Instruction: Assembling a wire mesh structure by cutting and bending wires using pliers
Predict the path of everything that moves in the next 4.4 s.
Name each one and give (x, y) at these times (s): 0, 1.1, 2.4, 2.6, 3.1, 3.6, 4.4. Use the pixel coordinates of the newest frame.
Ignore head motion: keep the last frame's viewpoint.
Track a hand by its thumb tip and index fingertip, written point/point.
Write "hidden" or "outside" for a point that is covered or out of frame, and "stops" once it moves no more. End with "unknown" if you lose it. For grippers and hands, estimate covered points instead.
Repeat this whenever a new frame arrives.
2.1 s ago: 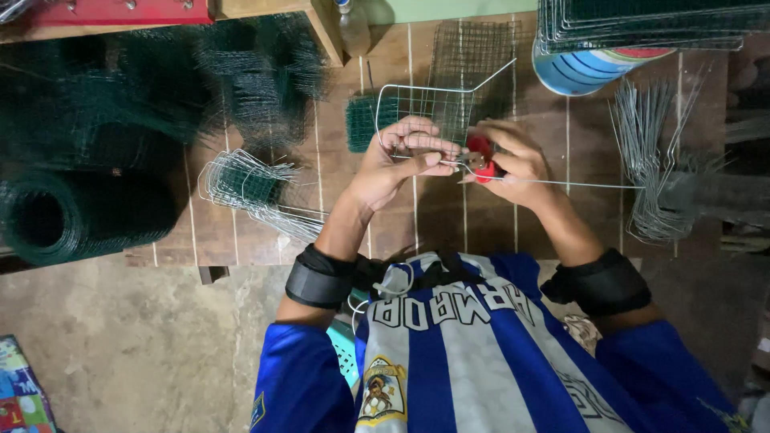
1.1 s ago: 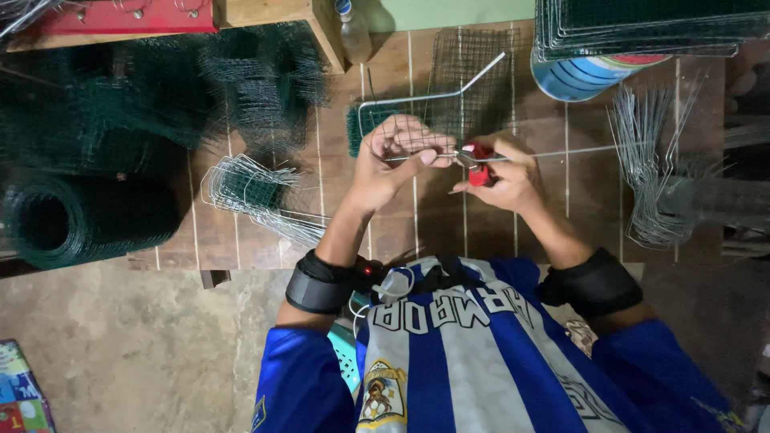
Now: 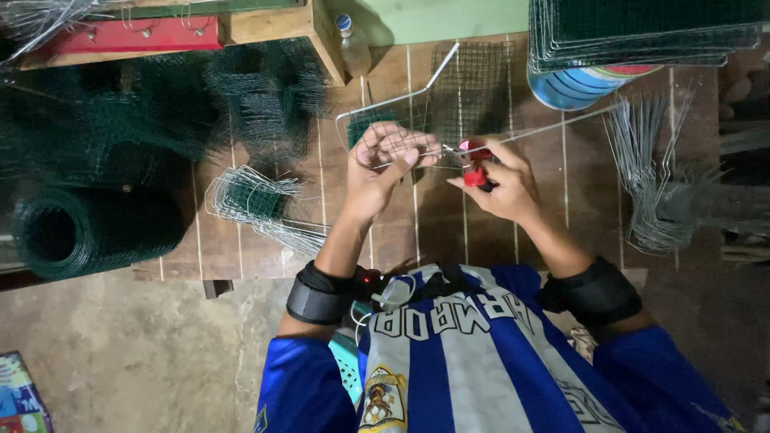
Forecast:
red-handled needle-nose pliers: (473, 164) (474, 165) (467, 176) (466, 174) (494, 129) (520, 109) (477, 138)
bent wire frame with mesh piece: (407, 126) (417, 131) (433, 149) (427, 142) (403, 115) (429, 123) (390, 101)
left hand: (411, 153)/(406, 132) (411, 154)/(410, 117) (434, 171)/(436, 139) (426, 168)/(426, 132) (390, 131)/(395, 102) (405, 151)/(391, 114) (393, 154)/(368, 113)
right hand: (456, 181)/(467, 162) (456, 185)/(467, 160) (449, 214)/(459, 176) (447, 202)/(451, 168) (478, 152)/(466, 141) (488, 123)/(486, 123) (469, 163)/(466, 156)

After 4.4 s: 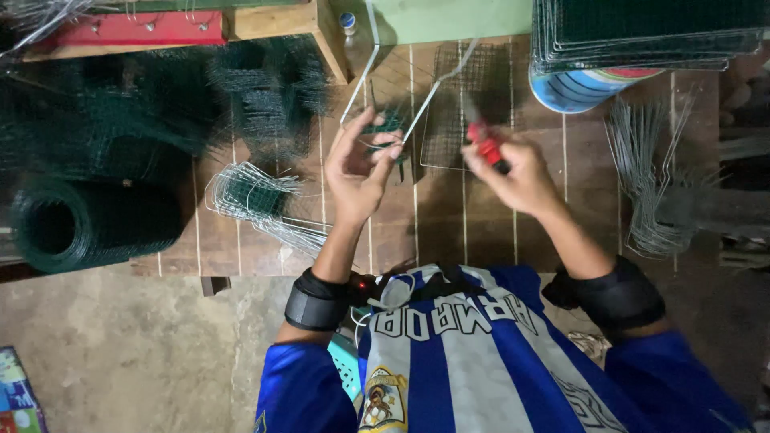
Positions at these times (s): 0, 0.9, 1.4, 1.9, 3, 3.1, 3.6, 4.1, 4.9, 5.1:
red-handled needle-nose pliers: (481, 135) (451, 161) (450, 168) (445, 179) (454, 176) (452, 181) (459, 166) (450, 181) (461, 165) (463, 164)
left hand: (396, 150)/(372, 108) (395, 145)/(368, 106) (395, 146)/(370, 107) (399, 149)/(383, 115) (403, 147)/(387, 111) (405, 148)/(387, 112) (406, 152)/(394, 115) (407, 148)/(388, 112) (406, 150)/(383, 110) (409, 151)/(391, 113)
right hand: (473, 160)/(470, 153) (449, 185)/(461, 170) (448, 186)/(459, 178) (438, 200)/(444, 202) (456, 193)/(465, 184) (448, 196)/(456, 188) (463, 191)/(478, 179) (453, 196)/(465, 198) (462, 191)/(479, 181) (470, 189)/(487, 178)

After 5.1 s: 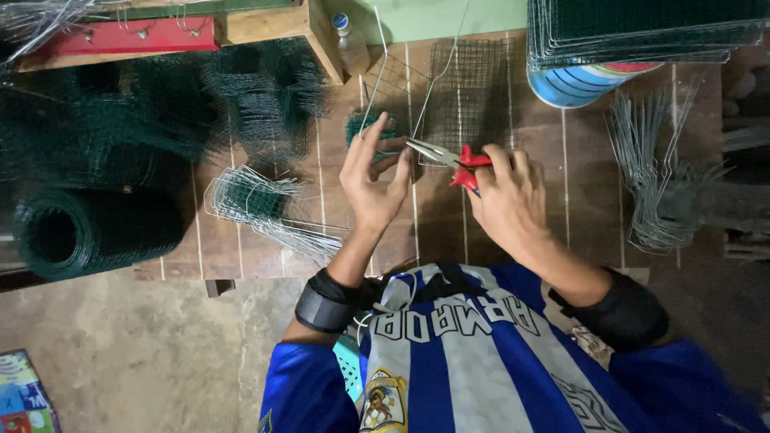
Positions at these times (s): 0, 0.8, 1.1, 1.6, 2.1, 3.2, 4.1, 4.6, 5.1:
red-handled needle-nose pliers: (460, 162) (469, 171) (474, 164) (472, 175) (469, 163) (466, 169) (468, 168) (470, 166) (465, 174)
bent wire frame with mesh piece: (401, 99) (419, 113) (419, 112) (417, 115) (406, 102) (399, 101) (404, 101) stops
right hand: (467, 188)/(484, 176) (486, 196)/(492, 190) (497, 194)/(500, 183) (476, 194)/(484, 189) (487, 188)/(489, 165) (482, 199)/(493, 193) (488, 198)/(497, 185) (495, 188)/(504, 180) (487, 195)/(501, 196)

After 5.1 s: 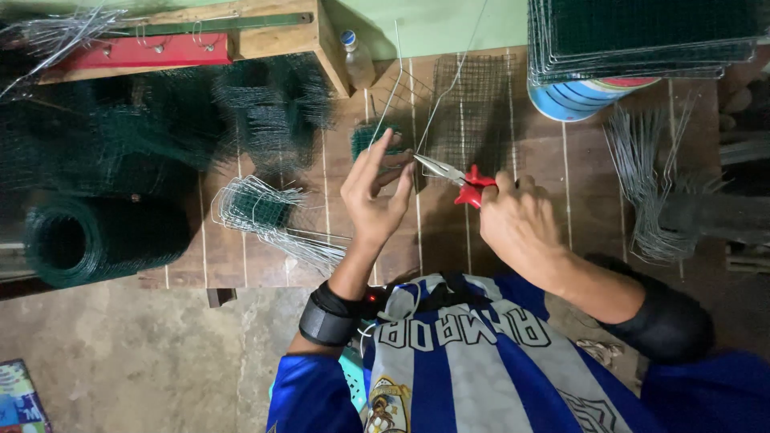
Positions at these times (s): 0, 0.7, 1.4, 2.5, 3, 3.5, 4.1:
red-handled needle-nose pliers: (466, 182) (479, 179) (486, 179) (465, 185) (458, 188) stops
bent wire frame with mesh piece: (407, 112) (421, 122) (422, 120) (397, 106) stops
left hand: (407, 166)/(390, 129) (413, 171)/(389, 123) (417, 173)/(387, 126) (404, 162)/(360, 117) (405, 162)/(359, 118) (403, 160)/(360, 119) (407, 160)/(366, 119)
right hand: (488, 203)/(501, 204) (509, 202)/(512, 190) (509, 206)/(518, 193) (460, 206)/(462, 194) (450, 213)/(455, 201) (449, 214)/(457, 203) (447, 213)/(451, 205)

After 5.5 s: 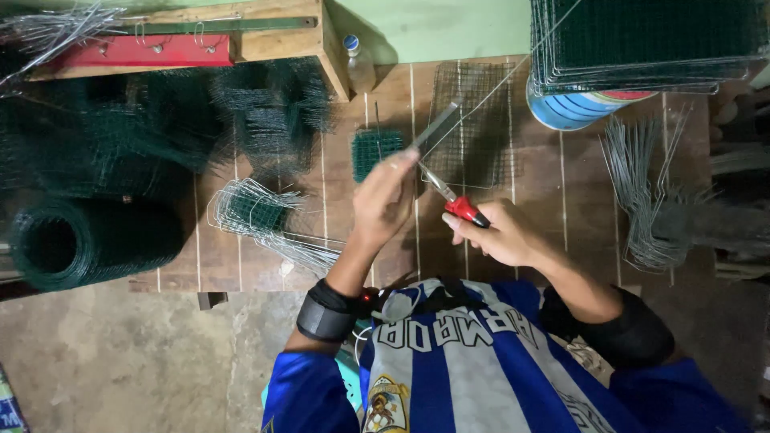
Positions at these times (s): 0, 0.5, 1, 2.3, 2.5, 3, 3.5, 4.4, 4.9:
red-handled needle-nose pliers: (455, 203) (468, 185) (467, 184) (462, 197) (459, 200) (457, 200) (458, 199) (497, 169) (523, 128)
bent wire frame with mesh piece: (438, 130) (436, 126) (450, 132) (433, 123) (434, 124) (437, 122) (444, 123) (406, 110) (444, 127)
left hand: (409, 171)/(411, 155) (424, 182)/(390, 121) (426, 192)/(403, 122) (420, 176)/(385, 127) (419, 172)/(388, 130) (417, 169)/(394, 141) (422, 171)/(406, 141) (407, 159)/(359, 114) (428, 175)/(385, 127)
right hand: (450, 222)/(455, 240) (455, 203)/(464, 189) (452, 202)/(464, 185) (451, 217)/(452, 206) (448, 220)/(449, 210) (448, 223)/(447, 213) (447, 223)/(450, 217) (477, 190)/(471, 176) (488, 141)/(482, 140)

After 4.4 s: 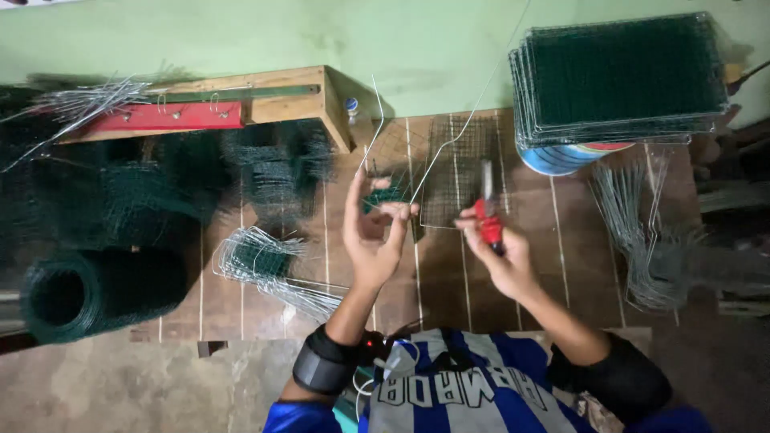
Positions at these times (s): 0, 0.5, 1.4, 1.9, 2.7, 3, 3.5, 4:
red-handled needle-nose pliers: (488, 216) (511, 179) (507, 184) (490, 188) (485, 190) (486, 192) (493, 189) (481, 194)
bent wire frame with mesh piece: (401, 166) (437, 180) (440, 194) (432, 183) (433, 184) (434, 186) (445, 191) (416, 186)
left hand: (403, 210)/(357, 170) (423, 225)/(381, 182) (444, 237)/(423, 192) (434, 222)/(422, 188) (433, 219)/(428, 203) (433, 222)/(428, 204) (447, 229)/(448, 210) (418, 210)/(420, 207)
right hand: (471, 237)/(465, 223) (479, 191)/(473, 190) (472, 194)/(472, 190) (458, 211)/(455, 201) (451, 213)/(451, 209) (457, 217)/(452, 211) (460, 210)/(468, 184) (466, 216)/(456, 211)

